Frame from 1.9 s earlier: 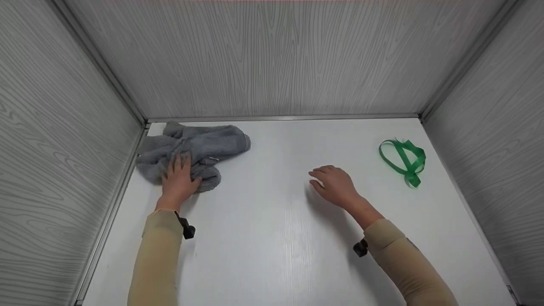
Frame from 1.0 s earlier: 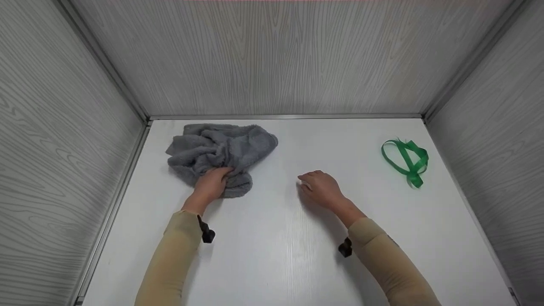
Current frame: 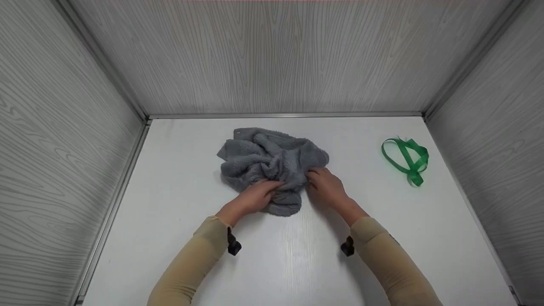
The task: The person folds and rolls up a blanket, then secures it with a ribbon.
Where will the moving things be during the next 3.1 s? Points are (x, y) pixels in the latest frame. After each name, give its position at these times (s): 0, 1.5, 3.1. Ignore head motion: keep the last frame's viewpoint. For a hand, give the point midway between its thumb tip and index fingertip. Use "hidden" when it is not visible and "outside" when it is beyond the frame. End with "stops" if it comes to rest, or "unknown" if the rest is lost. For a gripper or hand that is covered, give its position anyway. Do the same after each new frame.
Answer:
gray checkered blanket: (274, 166) (289, 173) hidden
left hand: (275, 182) (235, 155) unknown
right hand: (304, 175) (295, 208) unknown

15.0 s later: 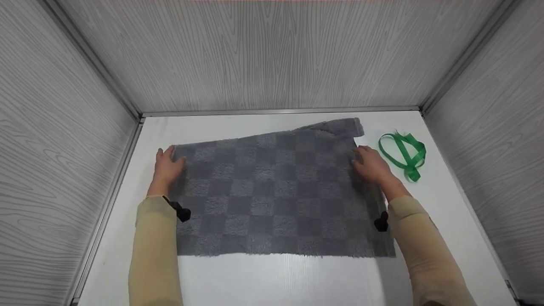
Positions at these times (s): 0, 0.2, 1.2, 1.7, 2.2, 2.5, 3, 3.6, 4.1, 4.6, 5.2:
left hand: (175, 148) (173, 149) (177, 162) (181, 152) (192, 158) (188, 165) (179, 140) (204, 152) (202, 165) (198, 168) (222, 162)
right hand: (349, 152) (348, 153) (349, 156) (345, 153) (344, 155) (345, 155) (345, 156) (345, 155) (338, 150) (337, 153) (333, 152)

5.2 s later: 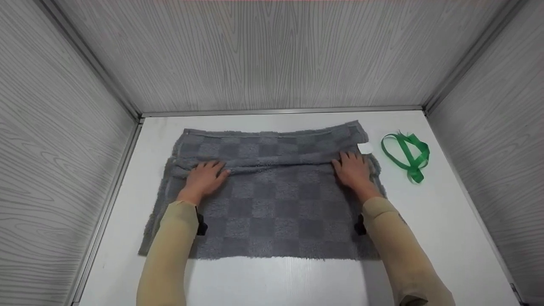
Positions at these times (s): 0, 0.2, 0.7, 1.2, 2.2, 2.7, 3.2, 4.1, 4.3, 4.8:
left hand: (222, 163) (221, 159) (222, 154) (230, 163) (221, 153) (221, 150) (222, 148) (206, 157) (206, 155) (196, 177)
right hand: (335, 153) (331, 152) (326, 157) (320, 159) (320, 147) (317, 143) (317, 142) unknown

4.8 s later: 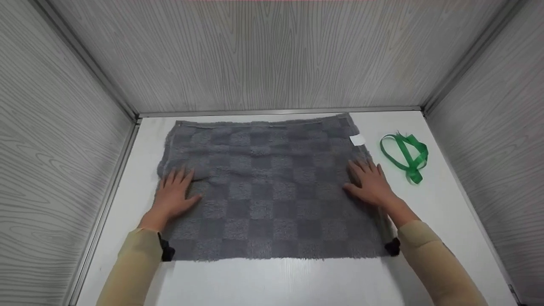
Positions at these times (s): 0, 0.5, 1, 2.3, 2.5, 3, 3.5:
left hand: (194, 178) (178, 225) (152, 249) (134, 252) (132, 242) (125, 211) (117, 199)
right hand: (343, 169) (361, 216) (376, 242) (385, 239) (386, 232) (393, 215) (404, 196)

